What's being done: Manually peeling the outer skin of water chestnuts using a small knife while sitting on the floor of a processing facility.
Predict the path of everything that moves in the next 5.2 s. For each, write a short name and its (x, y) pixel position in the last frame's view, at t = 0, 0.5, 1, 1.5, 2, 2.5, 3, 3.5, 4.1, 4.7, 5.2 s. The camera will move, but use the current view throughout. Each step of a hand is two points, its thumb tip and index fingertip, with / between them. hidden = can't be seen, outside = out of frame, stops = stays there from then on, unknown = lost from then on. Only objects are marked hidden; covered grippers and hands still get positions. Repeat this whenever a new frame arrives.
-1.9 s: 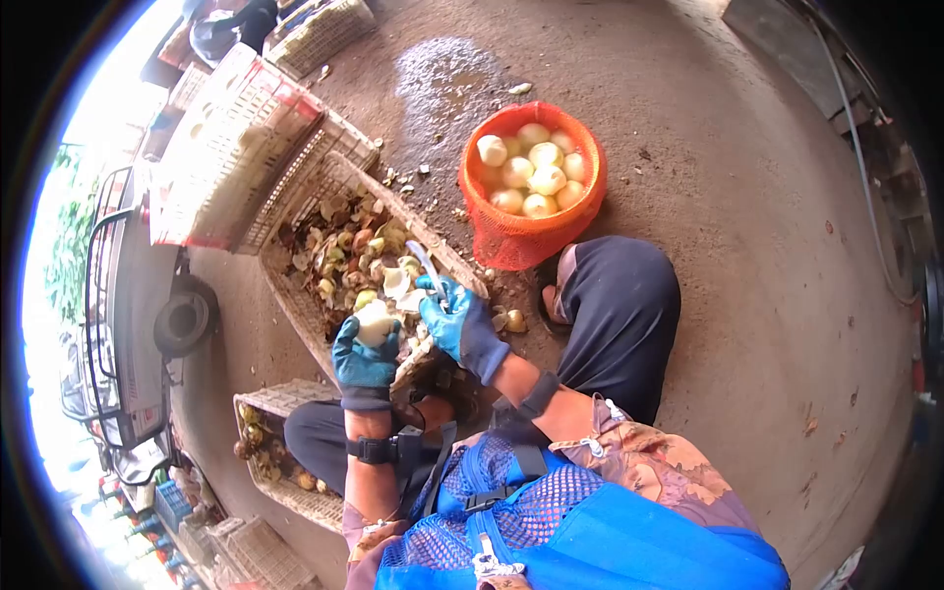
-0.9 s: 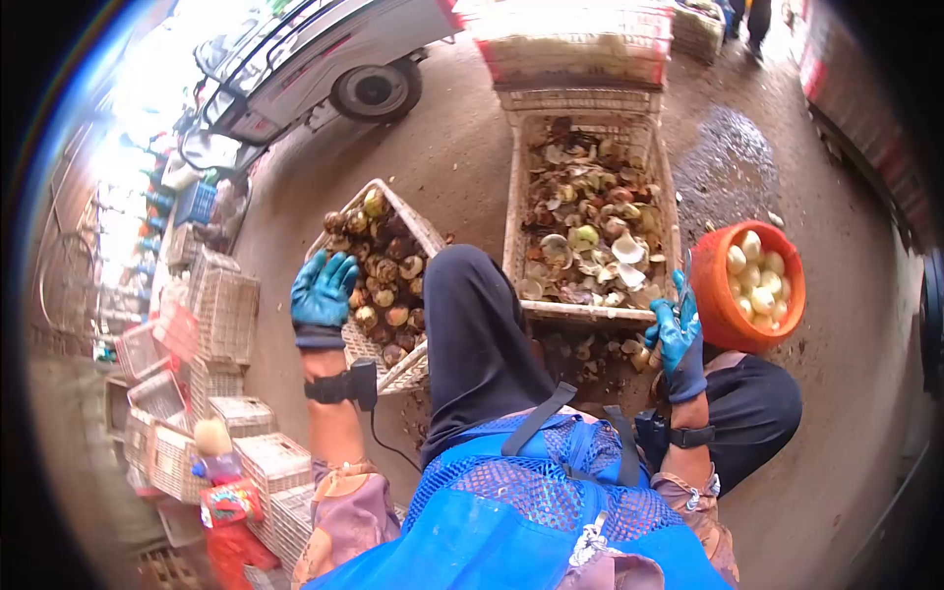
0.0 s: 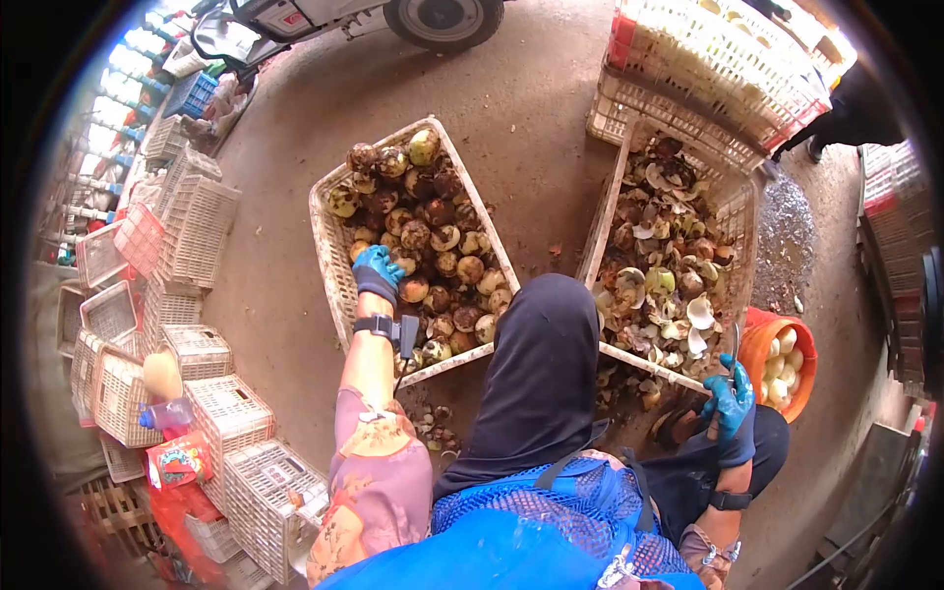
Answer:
small knife: (733, 358) (722, 353) (712, 349) (704, 348) (726, 386) (729, 391) (709, 379) (703, 383) hidden hidden (722, 365)
dark brown-skinned onion: hidden (402, 221) (419, 228) (533, 245) (715, 415) (703, 426) (677, 415) (658, 390) (652, 301) (653, 305) (653, 363)
left hand: (376, 245)/(384, 245) (428, 247)/(419, 216) (420, 225)/(415, 218) (487, 226)/(547, 229) (716, 402)/(728, 404) (706, 426)/(714, 416) (681, 403)/(693, 405) (660, 359)/(678, 382) (652, 269)/(662, 289) (637, 275)/(653, 278) (639, 335)/(661, 330)
right hand: (716, 380)/(722, 359) (705, 384)/(710, 365) (699, 375)/(701, 357) (693, 383)/(692, 360) (704, 421)/(707, 377) (698, 438)/(708, 389) (687, 417)/(686, 390) (686, 403)/(692, 377) (692, 376)/(712, 350) (699, 365)/(715, 340) (694, 400)/(704, 372)

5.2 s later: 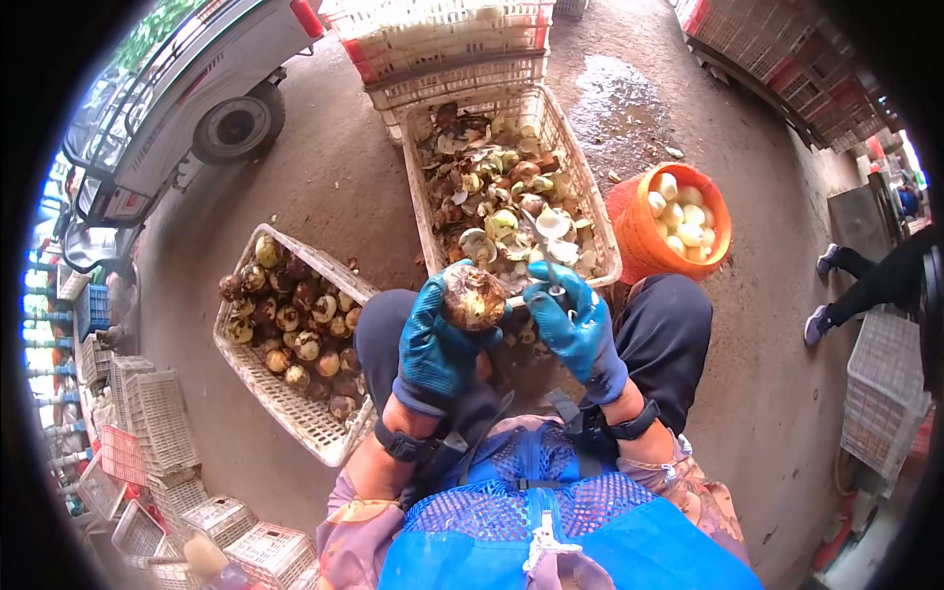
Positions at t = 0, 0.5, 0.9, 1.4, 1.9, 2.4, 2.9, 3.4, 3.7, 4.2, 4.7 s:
small knife: (543, 254) (530, 319) (523, 318) (516, 318) (537, 309) (518, 314) (515, 308) (516, 288) (538, 299) (583, 254) (561, 257)
dark brown-skinned onion: (474, 298) (486, 302) (495, 301) (496, 304) (496, 292) (495, 295) (496, 296) (499, 290) (503, 292) (479, 257) (479, 212)
left hand: (435, 286)/(466, 267) (446, 284)/(491, 284) (471, 308)/(493, 287) (486, 308)/(502, 291) (472, 298)/(490, 276) (491, 304)/(494, 277) (489, 302)/(502, 283) (489, 303)/(496, 281) (485, 312)/(490, 292) (446, 253)/(469, 244) (445, 208)/(453, 219)
right hand: (535, 302)/(534, 272) (537, 331)/(531, 300) (541, 341)/(530, 315) (534, 334)/(534, 316) (539, 315)/(538, 300) (533, 335)/(526, 310) (530, 325)/(528, 305) (522, 305)/(522, 302) (538, 304)/(536, 299) (569, 280)/(563, 274) (552, 289)/(548, 282)

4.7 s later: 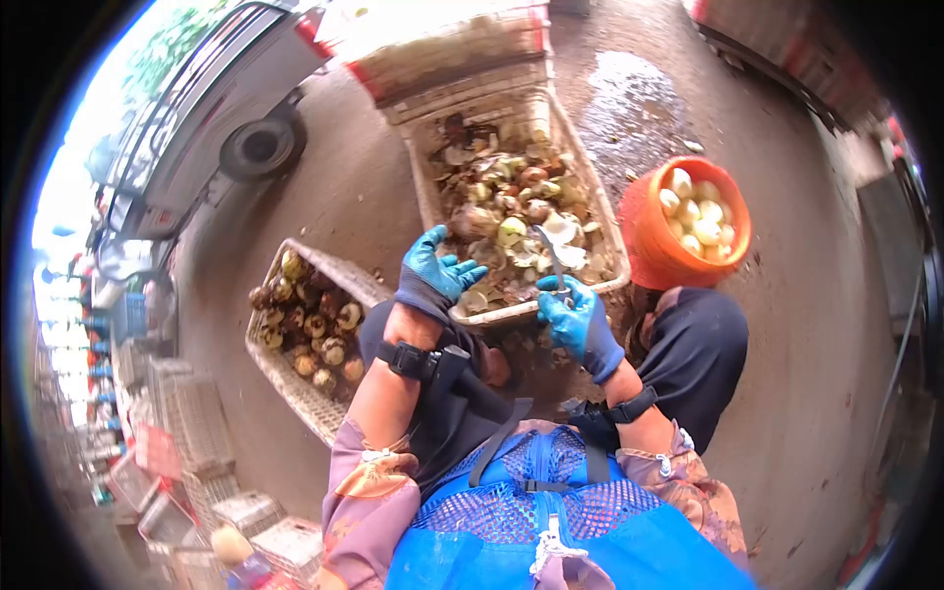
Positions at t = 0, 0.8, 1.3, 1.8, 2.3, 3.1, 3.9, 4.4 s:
left hand: (439, 222)/(453, 231) (304, 428)/(319, 417) (327, 449)/(317, 449) (348, 438)/(342, 435) (345, 439)/(344, 442) (347, 442)/(338, 446) (313, 439)/(299, 447) (301, 371)/(296, 368)
right hand: (545, 297)/(543, 290) (531, 287)/(531, 277) (531, 286)/(534, 267) (514, 299)/(521, 284) (543, 283)/(542, 271) (529, 291)/(529, 277) (518, 303)/(521, 287) (520, 306)/(521, 288)

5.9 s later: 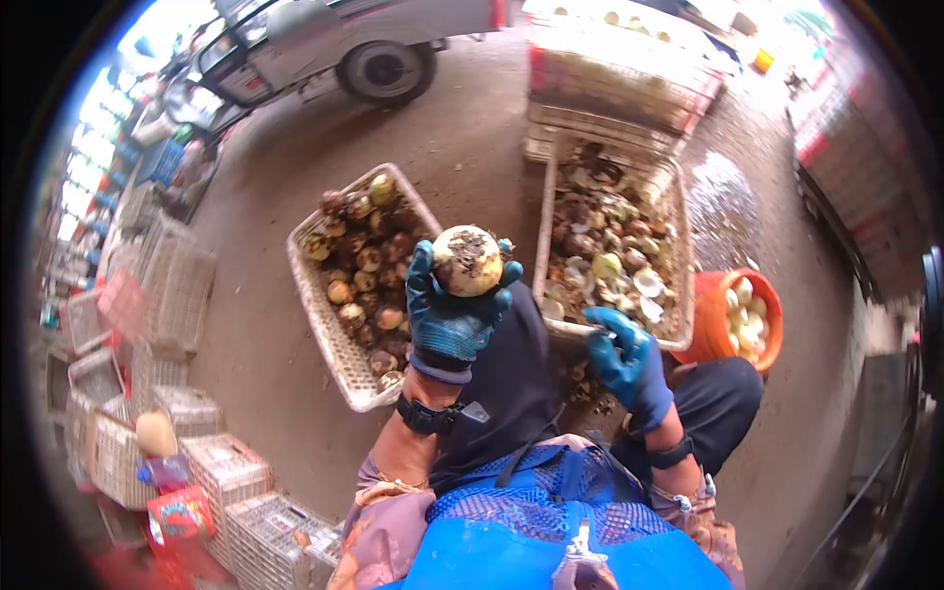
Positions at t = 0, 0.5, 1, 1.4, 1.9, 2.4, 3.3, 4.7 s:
small knife: hidden (651, 315) (635, 329) (635, 328) (623, 333) (600, 339) (607, 326) (609, 318)
pale yellow onion with patchy skin: (466, 261) (608, 291) (594, 312) (588, 314) (573, 306) (574, 312) stops
left hand: (414, 248)/(486, 234) (619, 288)/(626, 270) (612, 302)/(617, 293) (595, 291)/(610, 298) (576, 278)/(599, 288) (572, 278)/(606, 292) (590, 284)/(606, 294) (593, 287)/(598, 289)
right hand: (595, 337)/(594, 314) (638, 322)/(650, 291) (623, 332)/(636, 305) (634, 326)/(641, 305) (628, 350)/(632, 329) (613, 355)/(617, 337) (611, 348)/(618, 336) (608, 343)/(615, 329)

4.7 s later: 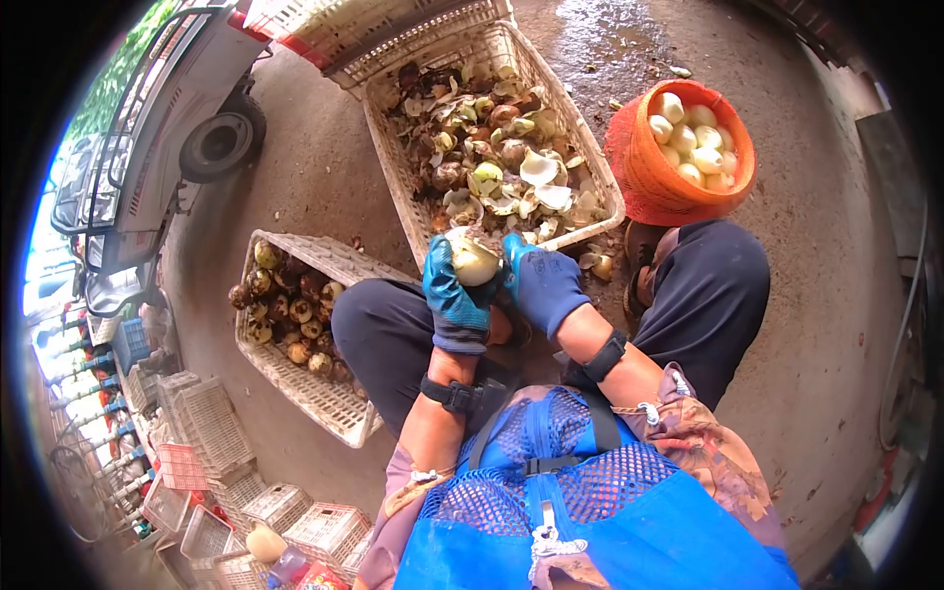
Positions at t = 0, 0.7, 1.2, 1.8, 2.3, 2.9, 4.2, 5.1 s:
small knife: (496, 248) (504, 231) (518, 192) (543, 190) (486, 270) (494, 266) (486, 255) (510, 215)
pale yellow onion with patchy skin: (472, 257) (483, 250) (480, 243) (460, 242) (450, 248) (457, 253) (460, 250) (485, 249)
left hand: (437, 242)/(454, 233) (467, 242)/(474, 231) (457, 245)/(474, 223) (419, 241)/(451, 214) (402, 240)/(446, 224) (418, 239)/(450, 227) (415, 236)/(456, 222) (470, 248)/(463, 207)
right hand: (510, 275)/(511, 254) (501, 266)/(494, 229) (510, 226)/(507, 219) (536, 207)/(545, 198) (511, 287)/(488, 259) (534, 275)/(515, 246) (500, 282)/(493, 269) (496, 262)/(486, 234)

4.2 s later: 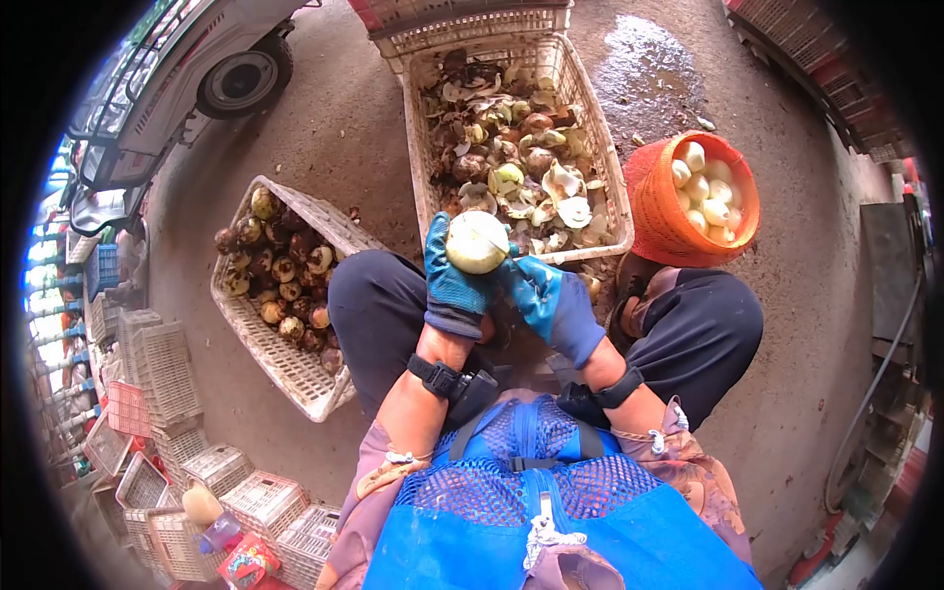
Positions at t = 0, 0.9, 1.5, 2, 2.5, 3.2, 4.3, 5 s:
small knife: (504, 252) (543, 219) (514, 265) (545, 248) (518, 264) (523, 264) (515, 252) (514, 240)
pale yellow onion with patchy skin: (476, 242) (512, 246) (489, 241) (510, 241) (482, 239) (489, 249) (482, 239) (484, 239)
left hand: (437, 217)/(479, 214) (499, 241)/(500, 201) (460, 220)/(494, 217) (493, 236)/(514, 218) (446, 224)/(493, 214) (463, 228)/(490, 224) (450, 213)/(485, 217) (449, 215)/(484, 215)
right hand: (513, 282)/(508, 267) (522, 261)/(514, 232) (520, 276)/(518, 243) (529, 267)/(534, 224) (542, 291)/(536, 260) (546, 287)/(551, 275) (520, 271)/(524, 264) (515, 263)/(508, 244)

